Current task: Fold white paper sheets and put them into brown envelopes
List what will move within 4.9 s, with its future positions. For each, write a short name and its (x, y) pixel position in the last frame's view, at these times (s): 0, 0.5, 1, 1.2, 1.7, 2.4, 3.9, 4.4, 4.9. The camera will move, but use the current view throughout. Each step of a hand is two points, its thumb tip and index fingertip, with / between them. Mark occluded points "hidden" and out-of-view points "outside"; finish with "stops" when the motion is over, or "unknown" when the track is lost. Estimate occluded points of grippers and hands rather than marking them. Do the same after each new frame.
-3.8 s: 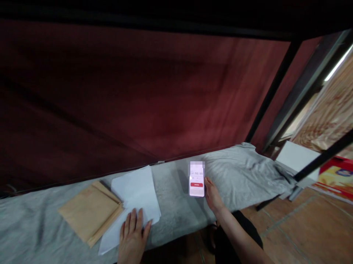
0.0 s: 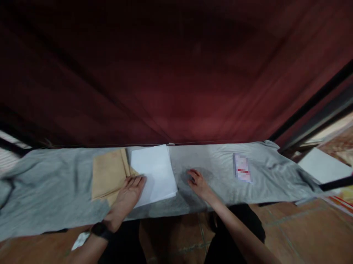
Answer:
white paper sheet: (154, 174) (154, 174) (154, 174) (153, 174) (158, 172) (195, 173) stops
left hand: (138, 186)/(146, 179) (141, 188)/(147, 178) (150, 198)/(148, 185) (155, 204)/(151, 188) (156, 204)/(154, 187) (188, 200)/(195, 189) (191, 163)/(185, 156) (196, 184)/(195, 172) (196, 204)/(192, 187)
right hand: (190, 180)/(187, 173) (172, 180)/(172, 174) (171, 179)/(169, 176) (169, 177)/(169, 177) (178, 174)/(176, 177) (216, 179)/(214, 179) (202, 167)/(203, 159) (201, 181)/(200, 170) (211, 187)/(210, 175)

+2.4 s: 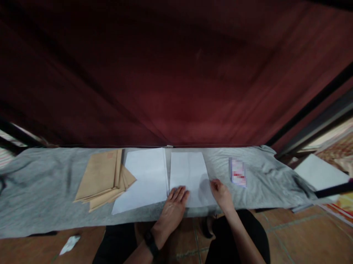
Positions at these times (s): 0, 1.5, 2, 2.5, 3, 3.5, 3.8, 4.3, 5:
left hand: (182, 204)/(189, 193) (187, 167)/(182, 159) (191, 188)/(190, 176) (190, 209)/(187, 191) (182, 213)/(187, 199) (182, 208)/(187, 198) (182, 207)/(187, 206) (176, 192)/(177, 194) (175, 181)/(173, 189)
right hand: (211, 184)/(209, 184) (198, 171)/(199, 163) (195, 185)/(195, 174) (205, 192)/(205, 179) (218, 214)/(208, 197) (215, 206)/(207, 196) (216, 206)/(208, 196) (215, 191)/(211, 193) (209, 180)/(210, 185)

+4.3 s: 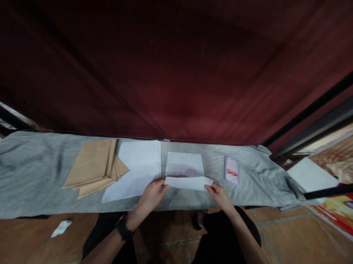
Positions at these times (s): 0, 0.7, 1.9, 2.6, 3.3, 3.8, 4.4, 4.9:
white paper sheet: (186, 172) (185, 169) (184, 165) (183, 165) (184, 164) stops
left hand: (167, 185)/(168, 187) (168, 175)/(165, 182) (169, 162)/(165, 164) (169, 161)/(165, 163) (190, 164)/(189, 157) (183, 164)/(180, 155) (182, 164)/(180, 155) (179, 165)/(181, 157)
right hand: (206, 186)/(202, 189) (202, 176)/(202, 181) (200, 163)/(202, 165) (193, 162)/(195, 156) (188, 170)/(187, 159) (198, 165)/(201, 157) (192, 165)/(193, 158) (181, 162)/(180, 155)

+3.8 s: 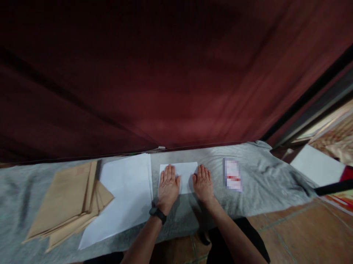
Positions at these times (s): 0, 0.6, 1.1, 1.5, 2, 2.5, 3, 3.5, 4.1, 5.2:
white paper sheet: (183, 177) (181, 177) (182, 177) (180, 177) (180, 177) (181, 178) (183, 173) (175, 175) (178, 182) (182, 181)
left hand: (178, 178)/(174, 168) (177, 178)/(173, 167) (174, 180)/(175, 169) (173, 177)/(167, 168) (182, 182)/(180, 170) (178, 188)/(170, 177) (183, 189)/(178, 173) (176, 179)/(180, 176) (185, 185)/(184, 174) (172, 187)/(169, 173)
right hand: (195, 175)/(197, 166) (188, 177)/(189, 168) (176, 175)/(174, 167) (187, 172)/(191, 163) (188, 179)/(187, 169) (200, 177)/(200, 171) (194, 168)/(191, 168) (198, 167)/(193, 170) (192, 174)/(191, 166) (195, 182)/(198, 170)

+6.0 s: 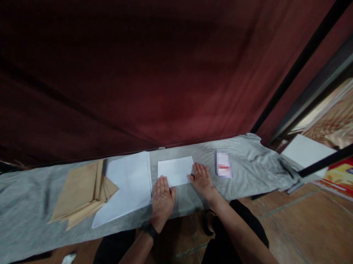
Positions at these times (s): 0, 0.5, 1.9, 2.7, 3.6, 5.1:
left hand: (171, 189)/(165, 178) (177, 173)/(176, 165) (172, 179)/(168, 169) (173, 190)/(172, 177) (171, 174)/(167, 166) (175, 166)/(179, 164)
right hand: (190, 174)/(193, 165) (179, 170)/(178, 163) (187, 172)/(189, 163) (187, 177)/(186, 168) (194, 169)/(193, 167) (185, 185)/(177, 182)

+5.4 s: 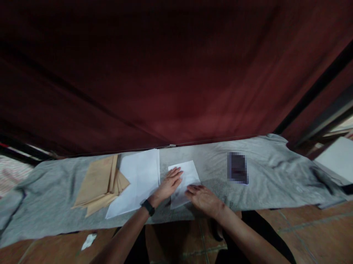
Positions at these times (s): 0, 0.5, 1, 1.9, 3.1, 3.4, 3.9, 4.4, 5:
white paper sheet: (184, 183) (185, 183) (182, 177) (183, 174) (183, 181) (185, 186) stops
left hand: (181, 178)/(185, 173) (178, 187)/(183, 181) (172, 190)/(174, 193) (171, 176)/(170, 179) (176, 200)/(183, 193) (166, 205)/(185, 193) (172, 211)/(185, 193) (171, 211)/(184, 194) (169, 205)/(183, 192)
right hand: (191, 198)/(188, 198) (202, 197)/(192, 196) (199, 181)/(198, 186) (196, 172)/(199, 175) (199, 194)/(191, 188) (197, 189)/(189, 185) (184, 179)/(181, 170) (189, 177)/(188, 167) (190, 188)/(188, 176)

